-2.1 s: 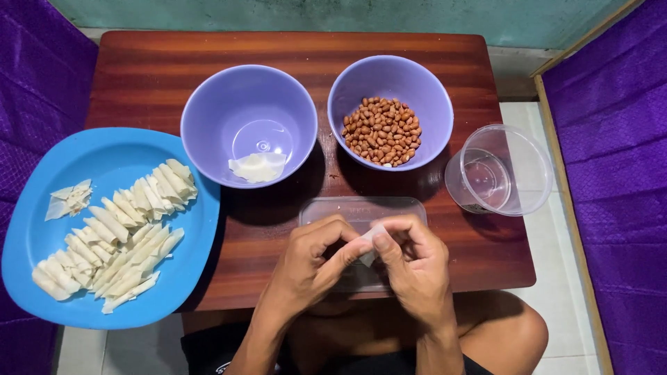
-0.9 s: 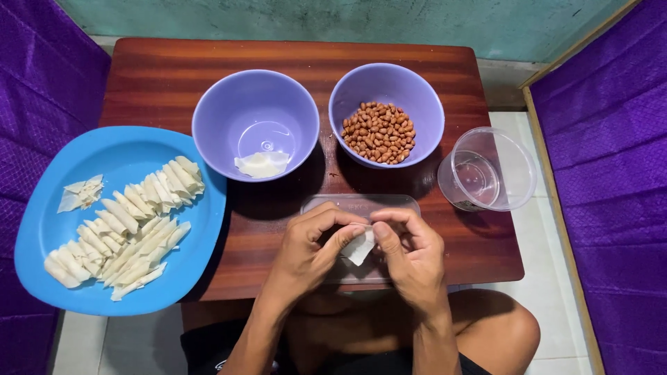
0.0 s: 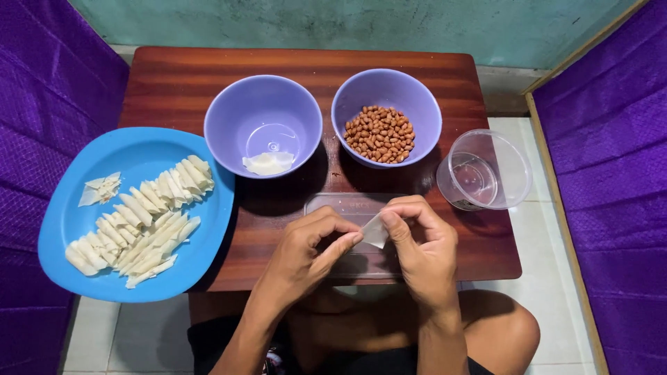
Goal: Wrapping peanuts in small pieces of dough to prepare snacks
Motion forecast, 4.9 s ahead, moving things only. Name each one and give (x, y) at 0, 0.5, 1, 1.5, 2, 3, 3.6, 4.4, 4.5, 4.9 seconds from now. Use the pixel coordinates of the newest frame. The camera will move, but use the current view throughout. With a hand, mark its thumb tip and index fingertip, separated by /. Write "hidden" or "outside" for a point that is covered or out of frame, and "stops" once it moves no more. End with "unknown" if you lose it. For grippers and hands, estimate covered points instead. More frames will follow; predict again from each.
small white dough wrapper: (375, 231) (363, 240) (352, 240) (349, 239) (350, 241) (357, 231) (350, 230) (358, 234) stops
left hand: (357, 241)/(359, 237) (349, 246)/(356, 236) (336, 254)/(345, 222) (338, 244)/(339, 208) (341, 244)/(339, 202) (348, 243)/(349, 216) (336, 223)/(341, 214) (330, 232)/(336, 224) (335, 236)/(342, 229) (339, 241)/(341, 229)
right hand: (383, 219)/(382, 221) (377, 239)/(375, 233) (360, 259)/(366, 226) (356, 243)/(359, 210) (365, 243)/(359, 241) (380, 222)/(362, 216) (362, 234)/(362, 221) (361, 256)/(360, 240) (373, 243)/(368, 235) (369, 247)/(369, 237)

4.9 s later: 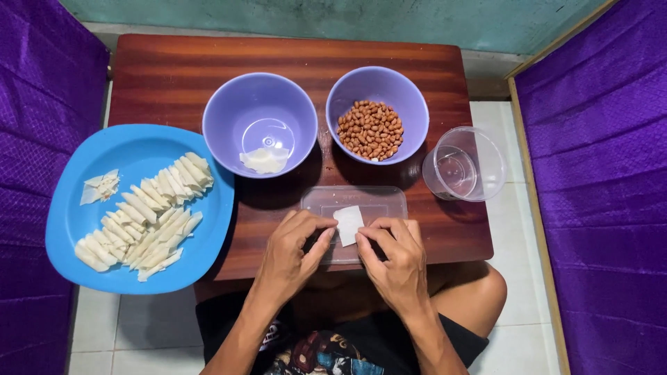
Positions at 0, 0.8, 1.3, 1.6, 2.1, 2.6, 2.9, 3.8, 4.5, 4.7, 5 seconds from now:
left hand: (333, 236)/(335, 225) (351, 158)/(345, 121) (353, 159)/(357, 144) (351, 163)/(351, 139) (342, 162)/(339, 129) (336, 160)/(333, 130) (334, 161)/(331, 130) (347, 241)/(348, 232) (344, 240)/(345, 233) stops
right hand: (360, 239)/(360, 230) (358, 131)/(362, 125) (367, 124)/(361, 119) (402, 96)/(394, 80) (384, 108)/(377, 105) (360, 114)/(361, 103) (363, 112)/(370, 110) (358, 235)/(349, 231) (362, 233)/(354, 226) (357, 234)/(348, 226) (355, 236)/(347, 227)

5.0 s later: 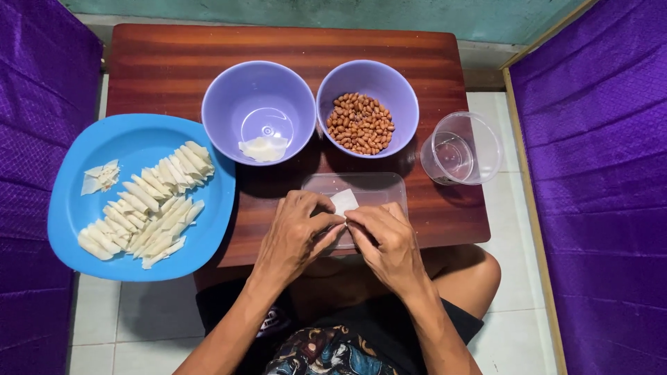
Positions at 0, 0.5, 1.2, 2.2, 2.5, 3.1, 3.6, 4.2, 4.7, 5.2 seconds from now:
left hand: (340, 227)/(339, 225) (340, 229)/(336, 226) (339, 227)/(336, 224) (340, 218)/(336, 217) (342, 216)/(339, 212) (342, 213)/(339, 206) (344, 211)/(340, 209) (343, 207)/(341, 200) (341, 207)/(338, 196) (328, 198)/(326, 181)
right hand: (351, 223)/(343, 215) (352, 227)/(345, 215) (347, 229)/(343, 225) (343, 215)/(344, 214) (347, 212)/(345, 211) (346, 212)/(345, 210) (348, 209)/(345, 208) (347, 205)/(347, 204) (347, 203)/(345, 201) (344, 201)/(342, 198)

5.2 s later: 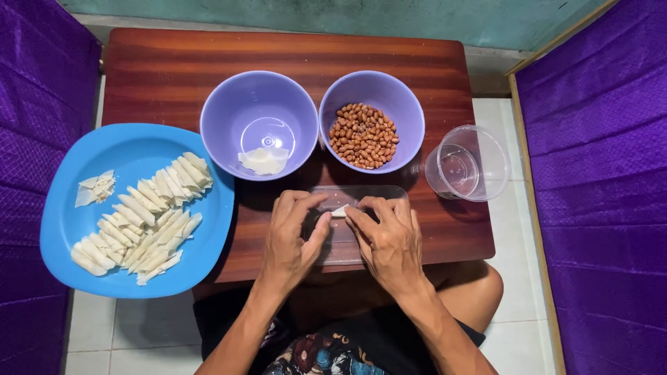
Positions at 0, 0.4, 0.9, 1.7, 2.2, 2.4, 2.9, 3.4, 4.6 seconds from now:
small white dough wrapper: (341, 213) (346, 227) (343, 233) (336, 239) (341, 246) (343, 248) (356, 241) (366, 237) (348, 246)
left hand: (330, 215)/(328, 197) (336, 234)/(345, 220) (343, 244)/(345, 238) (351, 252)/(330, 242) (354, 262)/(356, 241) (337, 246)/(342, 242) (337, 241)/(340, 237) (362, 264)/(363, 249) (345, 256)/(343, 248)
right hand: (346, 218)/(344, 214) (352, 233)/(339, 234) (354, 237)/(346, 226) (352, 251)/(336, 241) (350, 257)/(337, 257) (348, 257)/(340, 257) (359, 248)/(349, 247) (372, 242)/(356, 236) (352, 255)/(342, 253)

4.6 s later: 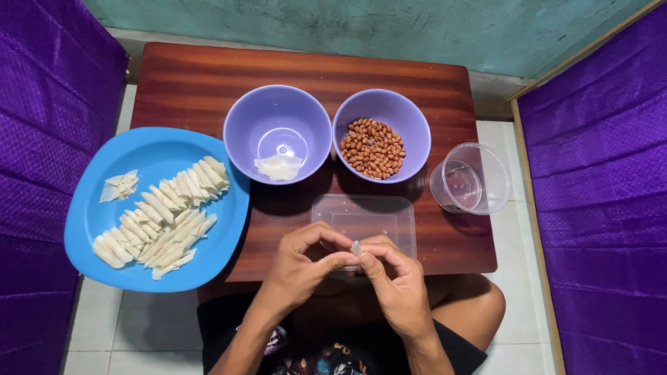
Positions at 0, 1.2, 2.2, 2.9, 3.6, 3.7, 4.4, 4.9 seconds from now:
small white dough wrapper: (355, 250) (358, 267) (358, 247) (371, 232) (386, 226) (380, 228) (370, 230) (372, 231)
left hand: (353, 260)/(351, 251) (354, 275)/(343, 263) (359, 249)/(364, 239) (365, 251)/(367, 236) (357, 236)/(358, 235) (361, 233)/(362, 212) (355, 227)/(361, 219) (362, 246)/(361, 241)
right hand: (359, 258)/(350, 257) (356, 280)/(355, 275) (359, 253)/(359, 245) (371, 241)/(364, 233) (390, 232)/(379, 225) (385, 235)/(374, 230) (374, 237)/(364, 229) (369, 245)/(366, 237)

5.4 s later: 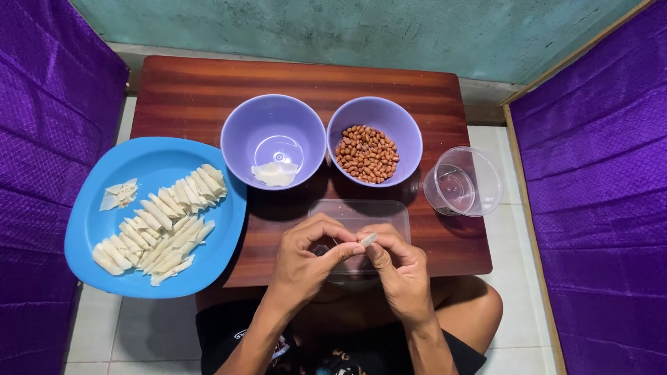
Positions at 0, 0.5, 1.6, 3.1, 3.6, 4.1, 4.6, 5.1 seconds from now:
small white dough wrapper: (367, 241) (363, 239) (351, 250) (358, 231) (364, 229) (369, 210) (379, 219) (386, 210)
left hand: (360, 250)/(354, 245) (358, 252)/(358, 245) (347, 248)/(351, 247) (343, 224)/(342, 214) (361, 240)/(365, 226) (366, 217)/(367, 192) (371, 227)/(368, 229) (363, 222)/(364, 219)
right hand: (367, 250)/(357, 243) (364, 251)/(363, 243) (352, 255)/(345, 253) (360, 243)/(348, 238) (369, 238)/(350, 235) (375, 218)/(362, 209) (368, 227)/(362, 220) (387, 217)/(377, 205)

